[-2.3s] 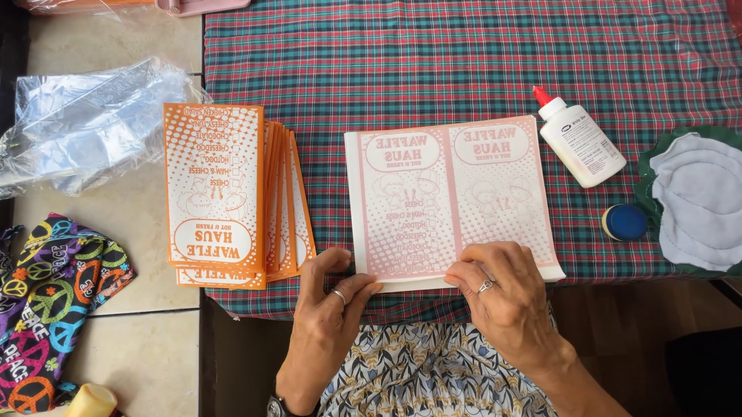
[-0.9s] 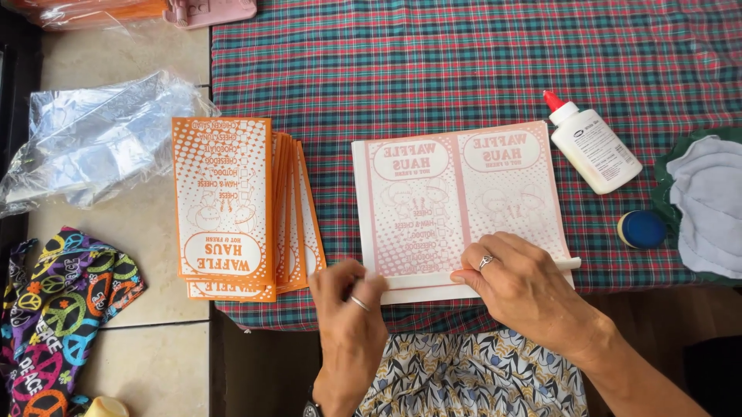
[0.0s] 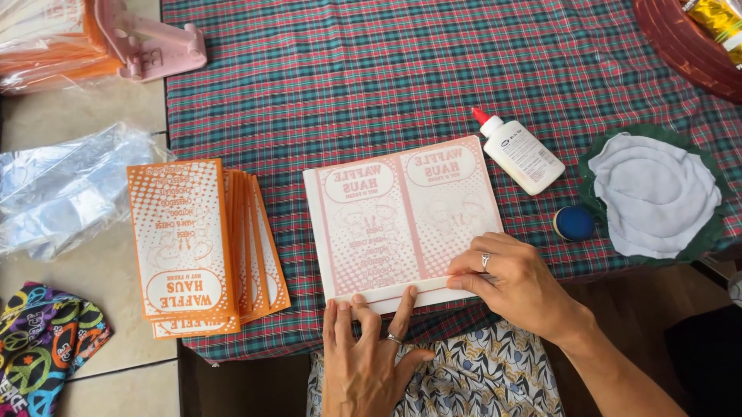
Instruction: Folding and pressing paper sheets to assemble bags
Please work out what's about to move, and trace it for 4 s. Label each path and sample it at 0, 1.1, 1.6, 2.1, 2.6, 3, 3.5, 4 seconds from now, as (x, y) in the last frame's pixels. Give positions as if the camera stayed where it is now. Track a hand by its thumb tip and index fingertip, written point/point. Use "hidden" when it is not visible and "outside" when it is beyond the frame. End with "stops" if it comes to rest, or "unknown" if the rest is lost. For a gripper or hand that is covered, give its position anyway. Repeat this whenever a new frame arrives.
small round blue-lidded jar: (573, 222) (573, 222) (573, 222) (463, 294) (453, 295) (408, 299) (371, 305) (343, 301)
left hand: (435, 352)/(413, 290) (429, 362)/(439, 282) (425, 357)/(438, 281) (431, 352)/(434, 283) (386, 319)/(423, 287) (426, 343)/(385, 295) (425, 351)/(383, 295) (371, 307)/(345, 293)
right hand: (448, 282)/(449, 273) (473, 278)/(479, 272) (516, 263)/(508, 252) (450, 310)/(450, 287) (439, 310)/(439, 288) (400, 319)/(401, 283) (380, 311)/(379, 279) (422, 300)/(415, 289)

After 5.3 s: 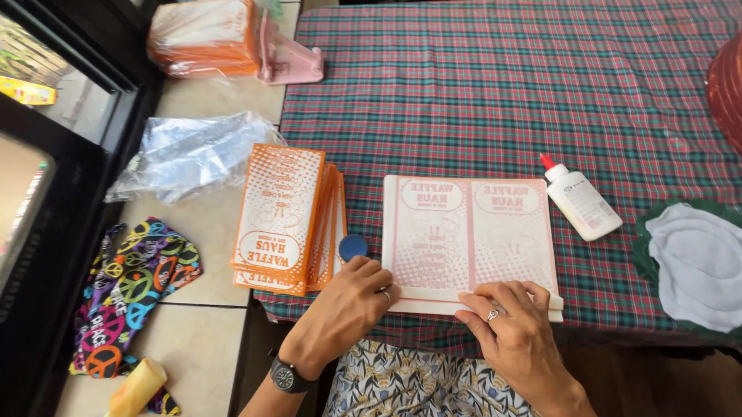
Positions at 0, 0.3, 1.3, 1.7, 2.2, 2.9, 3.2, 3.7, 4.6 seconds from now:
printed Waffle Haus paper sheet: (471, 242) (473, 244) (465, 223) (465, 226) (468, 229) (469, 227) (466, 227) stops
left hand: (395, 294)/(390, 296) (396, 287)/(389, 301) (466, 295)/(468, 283) (463, 304)/(469, 291) (514, 301)/(498, 300) (517, 295)/(501, 297) (515, 295)/(498, 297) (512, 293)/(501, 284) (512, 294)/(502, 284)
right hand: (458, 316)/(460, 299) (427, 302)/(429, 287) (536, 300)/(539, 287) (533, 302)/(536, 294) (526, 299)/(530, 299) (540, 298)/(544, 302) (536, 299)/(543, 305) (531, 301)/(545, 309) (551, 336)/(534, 321)

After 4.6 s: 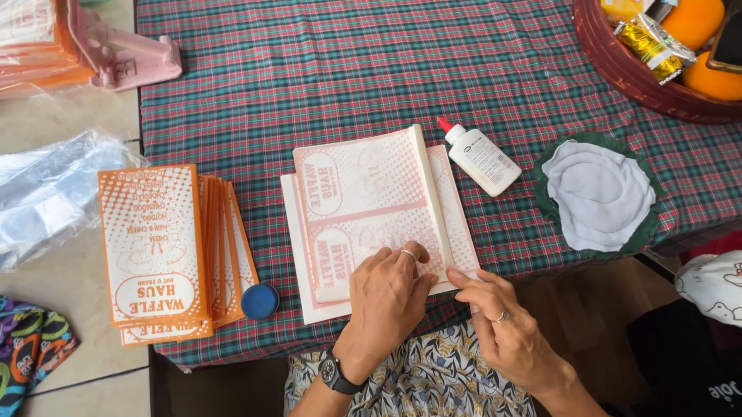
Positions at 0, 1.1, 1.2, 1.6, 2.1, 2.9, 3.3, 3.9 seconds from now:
left hand: (432, 272)/(421, 265) (345, 294)/(332, 304) (345, 294)/(332, 304) (347, 297)/(344, 277) (343, 300)/(340, 300) (337, 298)/(331, 304) stops
right hand: (474, 305)/(456, 296) (428, 316)/(419, 285) (428, 316)/(418, 286) (426, 318)/(418, 287) (430, 312)/(419, 287) (431, 311)/(417, 288) (437, 301)/(418, 287) (464, 294)/(418, 285)

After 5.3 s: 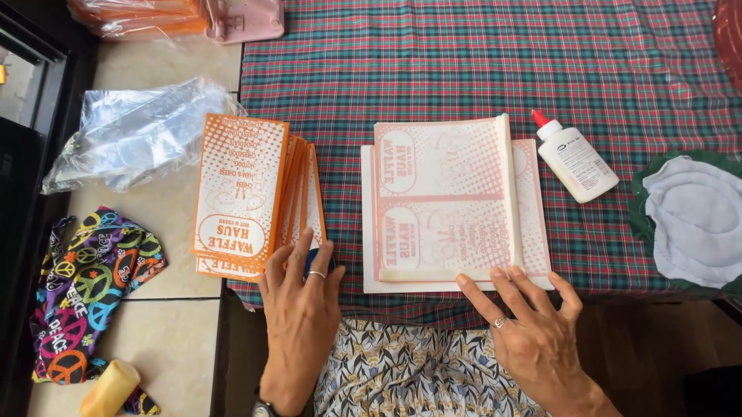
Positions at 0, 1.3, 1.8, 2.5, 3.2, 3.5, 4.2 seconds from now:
printed Waffle Haus paper sheet: (446, 198) (448, 197) (444, 200) (445, 194) (442, 198) (434, 205) (420, 223)
small round blue-lidded jar: (317, 262) hidden (484, 287) (479, 282) (530, 280) (552, 261) (539, 183)
left hand: (341, 269)/(330, 244) (492, 300)/(487, 272) (495, 298)/(495, 273) (477, 307)/(455, 276) (467, 302)/(452, 273) (480, 318)/(492, 296) (483, 302)/(500, 290)
right hand: (497, 307)/(464, 281) (544, 299)/(515, 270) (540, 303)/(512, 271) (472, 307)/(477, 274) (508, 281)/(517, 272) (526, 261)/(541, 247) (508, 185)/(534, 179)

